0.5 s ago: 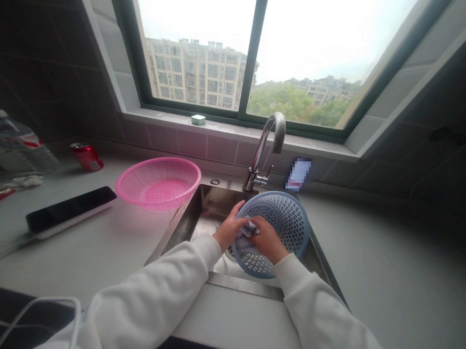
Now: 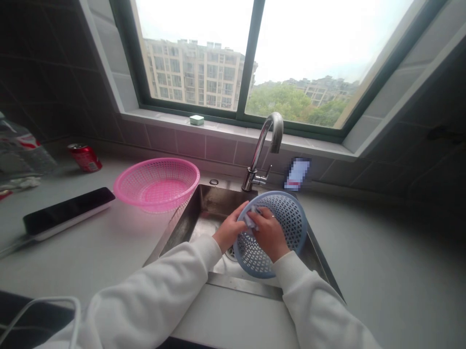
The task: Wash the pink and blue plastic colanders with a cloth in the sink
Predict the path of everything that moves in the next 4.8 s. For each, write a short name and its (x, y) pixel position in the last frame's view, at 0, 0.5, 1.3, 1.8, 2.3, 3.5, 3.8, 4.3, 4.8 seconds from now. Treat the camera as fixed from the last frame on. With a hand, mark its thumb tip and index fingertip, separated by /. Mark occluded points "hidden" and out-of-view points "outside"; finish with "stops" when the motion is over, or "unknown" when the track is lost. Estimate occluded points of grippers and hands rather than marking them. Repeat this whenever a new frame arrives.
blue plastic colander: (272, 233) (249, 204) (262, 211) (280, 224) (260, 210) (242, 236) (239, 232) (239, 235) (243, 233)
white and grey striped cloth: (251, 220) (302, 210) (280, 213) hidden hidden (271, 222) (258, 235) (261, 227) (274, 224)
left hand: (247, 227)/(251, 202) (223, 207)/(222, 194) (252, 251)/(254, 232) (240, 252)/(257, 244) (242, 247)/(246, 247) (244, 237)/(250, 232) (238, 235)/(243, 234) (242, 224)/(234, 230) (242, 222)/(233, 227)
right hand: (253, 223)/(247, 214) (303, 209)/(307, 206) (283, 211)/(284, 210) unknown

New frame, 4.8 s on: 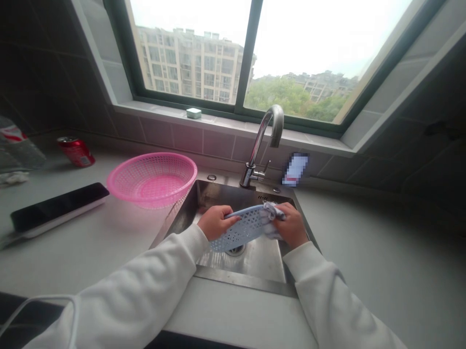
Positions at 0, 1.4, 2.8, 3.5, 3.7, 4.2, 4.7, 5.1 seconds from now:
blue plastic colander: (240, 228) (236, 227) (237, 194) (240, 197) (241, 197) (243, 207) (242, 214) (240, 216)
white and grey striped cloth: (272, 219) (261, 227) (282, 219) (239, 243) (244, 243) (276, 213) stops
left hand: (239, 217)/(230, 222) (237, 214)/(225, 221) (202, 188)/(209, 185) unknown
right hand: (270, 217)/(266, 213) (264, 223)/(260, 218) (282, 209)/(280, 204) (244, 247)/(236, 242) (247, 246)/(240, 240) (275, 215)/(275, 211) (277, 213)/(277, 211) (280, 209)/(279, 207)

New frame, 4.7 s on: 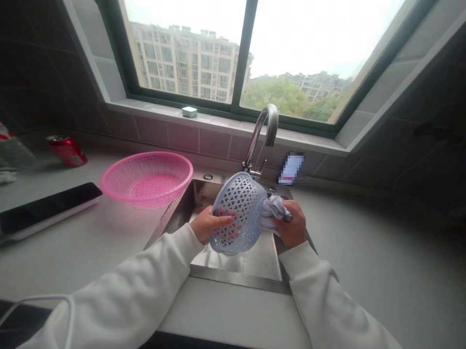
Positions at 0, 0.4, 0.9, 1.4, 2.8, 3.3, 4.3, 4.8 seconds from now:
blue plastic colander: (238, 213) (236, 215) (236, 218) (231, 208) (236, 222) (234, 216) (233, 227) (233, 226)
white and grey striped cloth: (274, 213) (276, 212) (274, 213) (261, 218) (264, 221) (254, 234) (251, 239) (249, 241)
left hand: (234, 219)/(237, 214) (233, 218)/(237, 213) (234, 222)/(238, 217) (228, 207)/(230, 203) (238, 239)/(241, 230) (233, 242)/(237, 239) (231, 247)/(236, 244) (231, 244)/(235, 242)
right hand: (273, 211)/(273, 209) (276, 208)/(276, 206) (274, 209)/(274, 207) (260, 217)/(258, 213) (260, 220)/(259, 217) (256, 229)/(252, 224) (254, 233)/(249, 228) (252, 235)/(247, 230)

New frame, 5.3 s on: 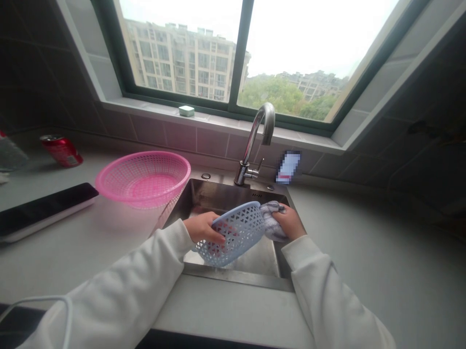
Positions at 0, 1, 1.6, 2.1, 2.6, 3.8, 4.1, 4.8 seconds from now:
blue plastic colander: (232, 234) (225, 200) (222, 196) (228, 201) (228, 208) (225, 222) (229, 223) (231, 222)
white and grey striped cloth: (273, 220) (270, 219) (248, 223) (245, 226) (263, 215) (272, 213) (272, 214) (258, 215)
left hand: (226, 246)/(233, 237) (198, 192)/(204, 181) (196, 187)/(218, 182) (234, 221)/(247, 222) (236, 237)/(234, 236) (227, 205)/(221, 214) (228, 206)/(225, 212) (228, 211)/(223, 218)
right hand: (272, 212)/(269, 209) (270, 209)/(268, 206) (246, 229)/(245, 222) (245, 232)/(241, 225) (262, 214)/(263, 209) (275, 207)/(274, 205) (275, 207)/(274, 205) (259, 216)/(254, 210)

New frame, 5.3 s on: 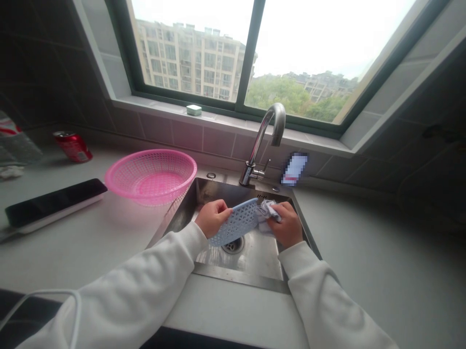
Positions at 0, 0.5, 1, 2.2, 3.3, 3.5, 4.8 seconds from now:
blue plastic colander: (235, 223) (235, 223) (235, 221) (235, 218) (233, 231) (230, 232) (235, 216)
white and grey striped cloth: (267, 215) (266, 219) (262, 218) (262, 221) (269, 222) (263, 224) (257, 221)
left hand: (232, 210)/(226, 216) (233, 209)/(226, 216) (233, 207)/(227, 215) (236, 212)/(232, 216) (234, 211)/(230, 217) (234, 212)/(231, 218) (216, 192)/(215, 202)

